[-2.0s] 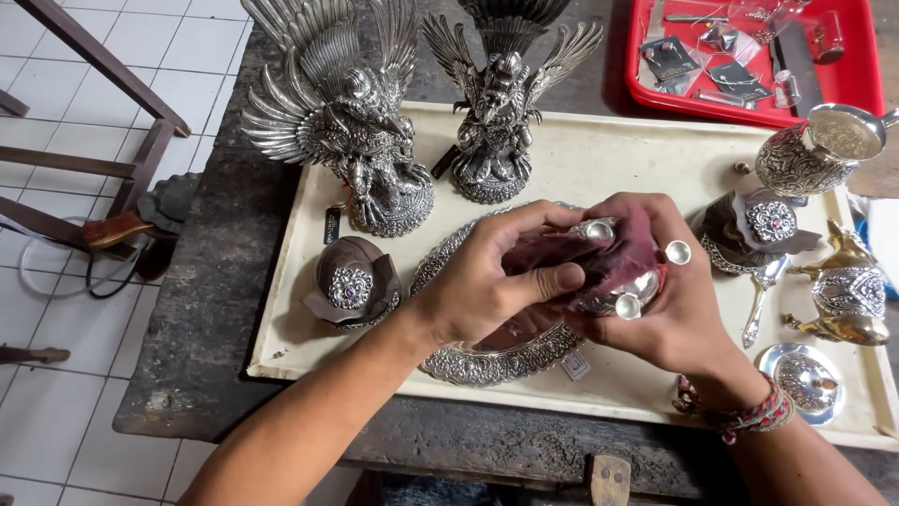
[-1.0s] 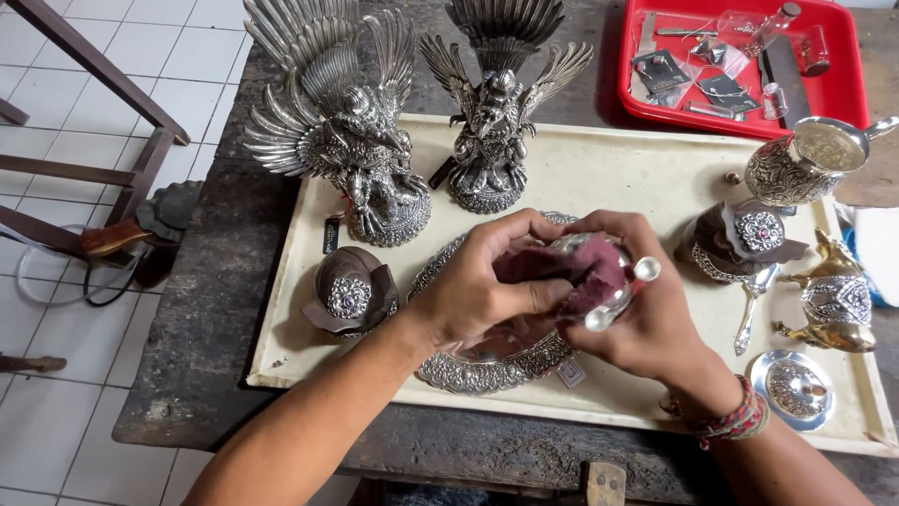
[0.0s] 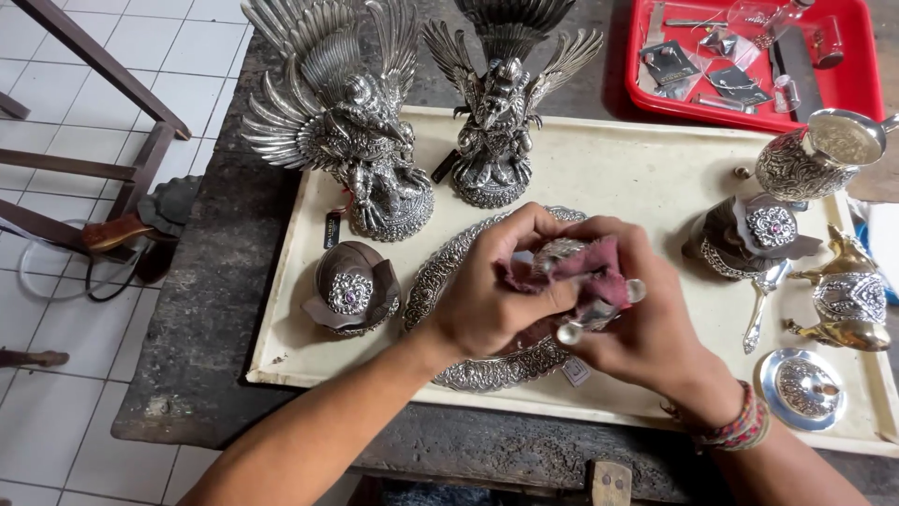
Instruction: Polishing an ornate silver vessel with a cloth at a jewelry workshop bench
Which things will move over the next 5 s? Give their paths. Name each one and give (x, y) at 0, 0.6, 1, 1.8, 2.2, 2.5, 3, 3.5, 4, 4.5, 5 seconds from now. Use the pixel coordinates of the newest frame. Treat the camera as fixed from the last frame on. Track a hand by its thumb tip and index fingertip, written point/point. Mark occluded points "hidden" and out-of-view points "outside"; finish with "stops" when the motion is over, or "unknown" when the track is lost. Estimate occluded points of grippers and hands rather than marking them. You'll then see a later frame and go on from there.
small ornate three-footed silver vessel: (582, 284) (590, 282) (563, 285) (587, 275) (614, 279) (590, 282) (616, 288) (574, 332) (616, 308) (576, 281) (620, 273)
maroon polishing cloth: (584, 273) (568, 304) (582, 317) (603, 334) (566, 308) (564, 301) (559, 299) (553, 308) (543, 290) (564, 291) (563, 301)
left hand: (580, 296)/(566, 262) (562, 326)/(587, 255) (592, 338)/(573, 259) (588, 341)/(590, 239) (562, 306)/(597, 228) (567, 311)/(585, 252) (573, 308)/(598, 231) (560, 318)/(542, 279) (547, 344)/(566, 259) (585, 306)/(565, 242) (566, 314)/(576, 260)
right hand: (556, 333)/(581, 234) (576, 329)/(598, 232) (560, 326)/(572, 238) (585, 354)/(601, 230) (583, 323)/(615, 228) (568, 325)/(591, 233) (586, 336)/(614, 238) (578, 357)/(552, 288) (610, 365)/(592, 258) (558, 338)/(578, 231) (598, 337)/(613, 225)

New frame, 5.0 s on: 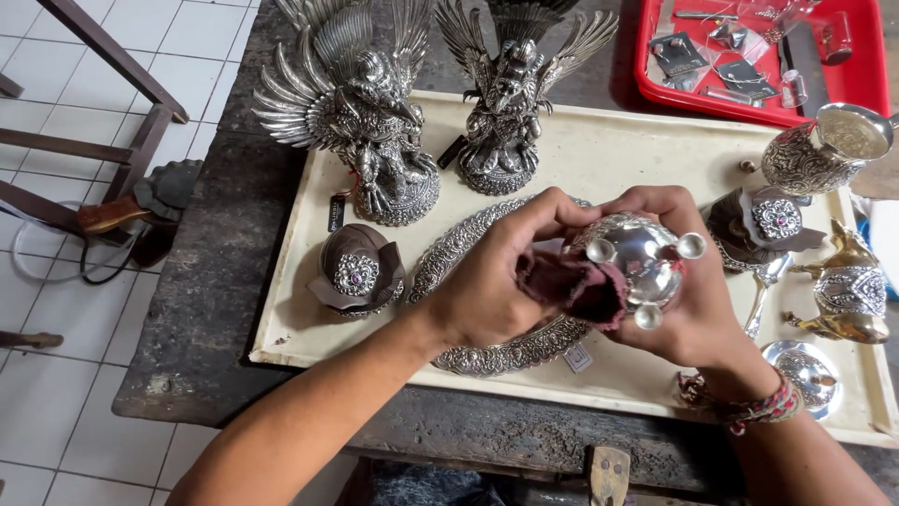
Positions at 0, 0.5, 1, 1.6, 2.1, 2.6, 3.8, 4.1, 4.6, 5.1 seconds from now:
small ornate three-footed silver vessel: (629, 261) (582, 280) (634, 278) (593, 317) (587, 307) (607, 316) (601, 253) (596, 267) (597, 279) (622, 249)
maroon polishing cloth: (572, 287) (599, 310) (601, 288) (564, 290) (572, 313) (557, 293) (570, 262) (587, 238) (582, 244) (584, 233)
left hand: (574, 300)/(586, 246) (608, 331)/(577, 243) (575, 303)/(587, 257) (580, 313)/(556, 270) (585, 335)/(559, 273) (578, 294)/(565, 278) (574, 251)/(572, 209) (575, 232)/(570, 221) (564, 245)/(580, 216) (580, 241)/(586, 185)
right hand: (606, 324)/(623, 214) (596, 330)/(582, 233) (630, 338)/(620, 229) (583, 352)/(561, 266) (554, 362)/(553, 272) (598, 369)/(567, 273) (561, 303)/(607, 202) (562, 300)/(604, 212) (566, 307)/(605, 216) (575, 289)/(631, 195)

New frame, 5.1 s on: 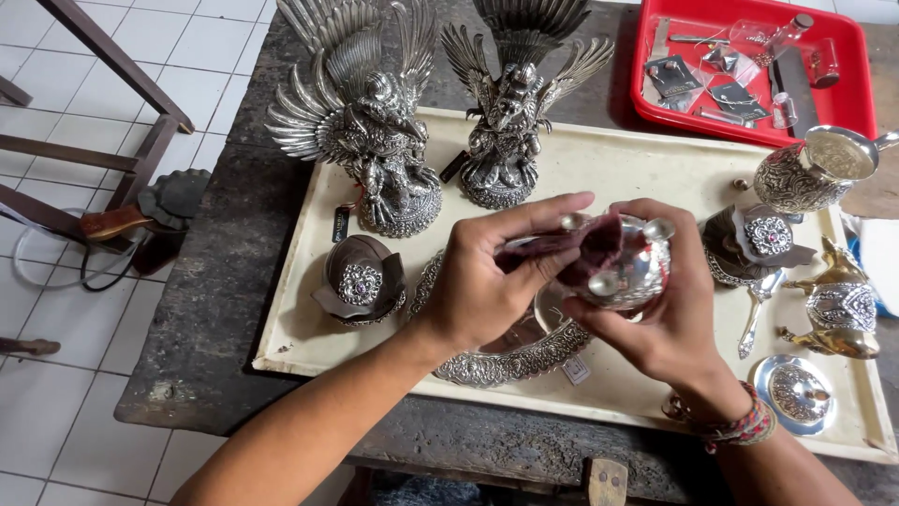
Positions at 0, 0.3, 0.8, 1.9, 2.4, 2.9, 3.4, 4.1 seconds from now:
small ornate three-footed silver vessel: (618, 263) (610, 271) (589, 257) (582, 257) (613, 268) (581, 259) (619, 252) (613, 261)
maroon polishing cloth: (582, 247) (560, 287) (590, 281) (590, 317) (568, 300) (563, 305) (571, 288) (568, 286)
left hand: (577, 255)/(584, 201) (573, 313)/(598, 218) (588, 299)/(578, 205) (605, 319)/(597, 231) (573, 302)/(594, 260) (601, 318)/(566, 203) (576, 287)/(603, 237) (586, 297)/(589, 200)
right hand: (573, 301)/(627, 211) (578, 334)/(604, 226) (567, 313)/(604, 218) (558, 331)/(610, 213) (661, 248)/(592, 226) (598, 286)/(603, 222) (693, 212)/(623, 206) (621, 297)/(605, 201)

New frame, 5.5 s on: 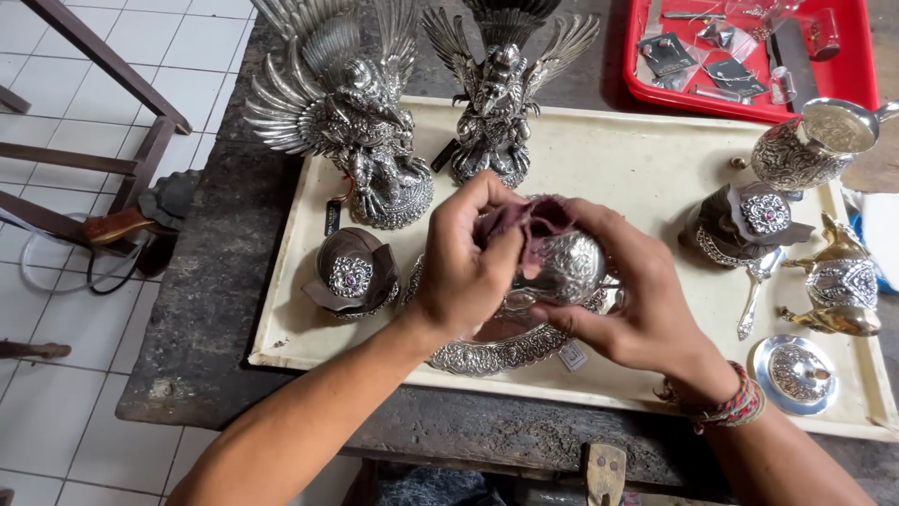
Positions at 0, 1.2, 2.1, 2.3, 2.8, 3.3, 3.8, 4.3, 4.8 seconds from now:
small ornate three-footed silver vessel: (558, 266) (580, 257) (572, 266) (597, 248) (615, 253) (640, 242) (608, 251) (621, 258) (598, 253)
maroon polishing cloth: (530, 228) (539, 236) (529, 203) (518, 197) (556, 197) (549, 251) (537, 229) (553, 271) (538, 237)
left hand: (523, 230)/(518, 228) (541, 234)/(546, 192) (524, 202)/(527, 191) (511, 184)/(509, 169) (534, 227)/(547, 221) (517, 235)/(550, 209) (562, 248)/(553, 238) (573, 267)/(569, 283) (550, 219)/(515, 277)
right hand: (538, 318)/(558, 206) (550, 302)/(576, 202) (562, 309)/(570, 220) (574, 296)/(602, 199) (643, 304)/(600, 202) (678, 287)/(615, 193) (598, 302)/(584, 207) (608, 317)/(614, 205) (605, 304)/(578, 222)

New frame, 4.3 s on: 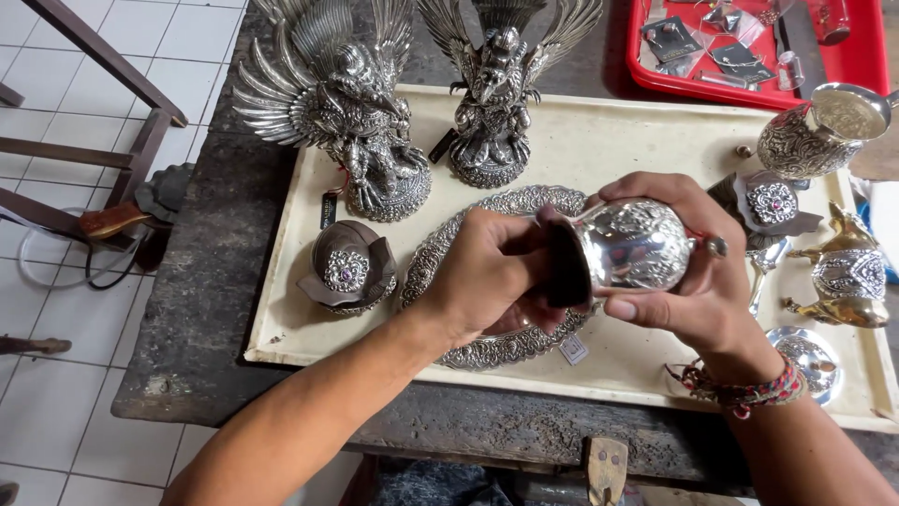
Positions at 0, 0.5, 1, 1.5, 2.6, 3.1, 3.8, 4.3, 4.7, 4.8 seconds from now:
small ornate three-footed silver vessel: (625, 250) (601, 246) (605, 274) (596, 263) (651, 236) (627, 224) (616, 219) stops
maroon polishing cloth: (555, 264) (539, 229) (567, 249) (570, 261) (533, 203) (579, 290) (568, 260) (565, 257) (566, 272) (566, 265)
left hand: (576, 260)/(571, 276) (552, 211)/(516, 271) (566, 246)/(566, 248) (547, 236)/(563, 234) (526, 214)/(537, 216) (599, 292)/(586, 282) (590, 282)/(574, 281) (582, 274)/(590, 225) (581, 268)/(575, 253) (580, 266)/(589, 257)
right hand: (612, 311)/(618, 196) (609, 298)/(581, 214) (626, 293)/(572, 273) (604, 246)/(580, 264) (692, 276)/(635, 179) (633, 269)/(612, 175) (627, 243)/(613, 170) (623, 241)/(611, 170) (626, 243)/(616, 168) (622, 241)/(617, 163)

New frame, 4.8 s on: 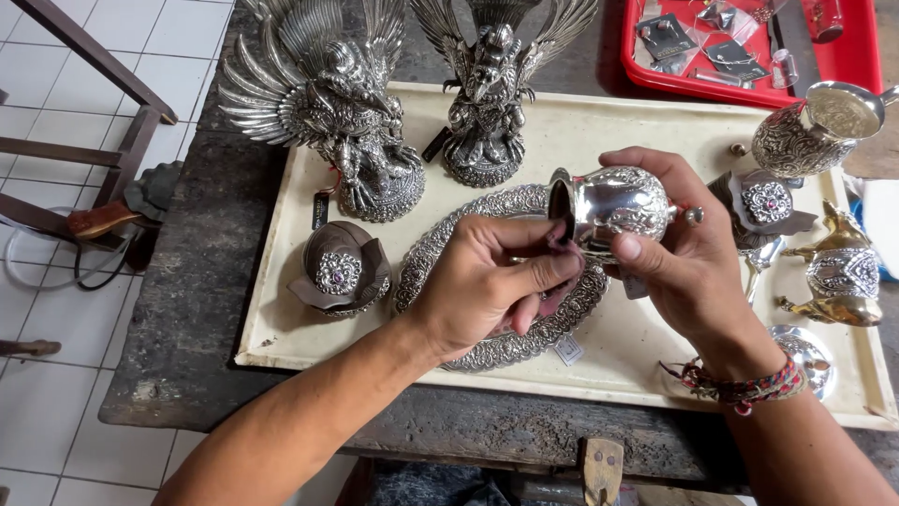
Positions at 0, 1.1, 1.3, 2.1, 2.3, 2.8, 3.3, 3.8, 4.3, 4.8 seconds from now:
small ornate three-footed silver vessel: (611, 215) (602, 222) (604, 221) (606, 221) (615, 208) (601, 210) (593, 212) (588, 218) stops
maroon polishing cloth: (559, 267) (554, 252) (548, 242) (551, 249) (560, 246) (562, 251) (545, 245) stops
left hand: (573, 268)/(582, 259) (570, 288)/(561, 286) (571, 284)/(585, 280) (582, 287)/(584, 278) (538, 291)/(589, 239) (575, 268)/(548, 270) (571, 248)/(557, 270) (573, 250)/(569, 256) (575, 254)/(566, 256) (578, 253)/(578, 238)
right hand: (616, 243)/(611, 163) (613, 231)/(599, 179) (593, 255)/(601, 173) (614, 244)/(604, 178) (628, 219)/(612, 169) (613, 216)/(593, 183) (594, 231)/(595, 175) (590, 235)/(587, 192) (585, 242)/(593, 187) (581, 242)/(590, 187)

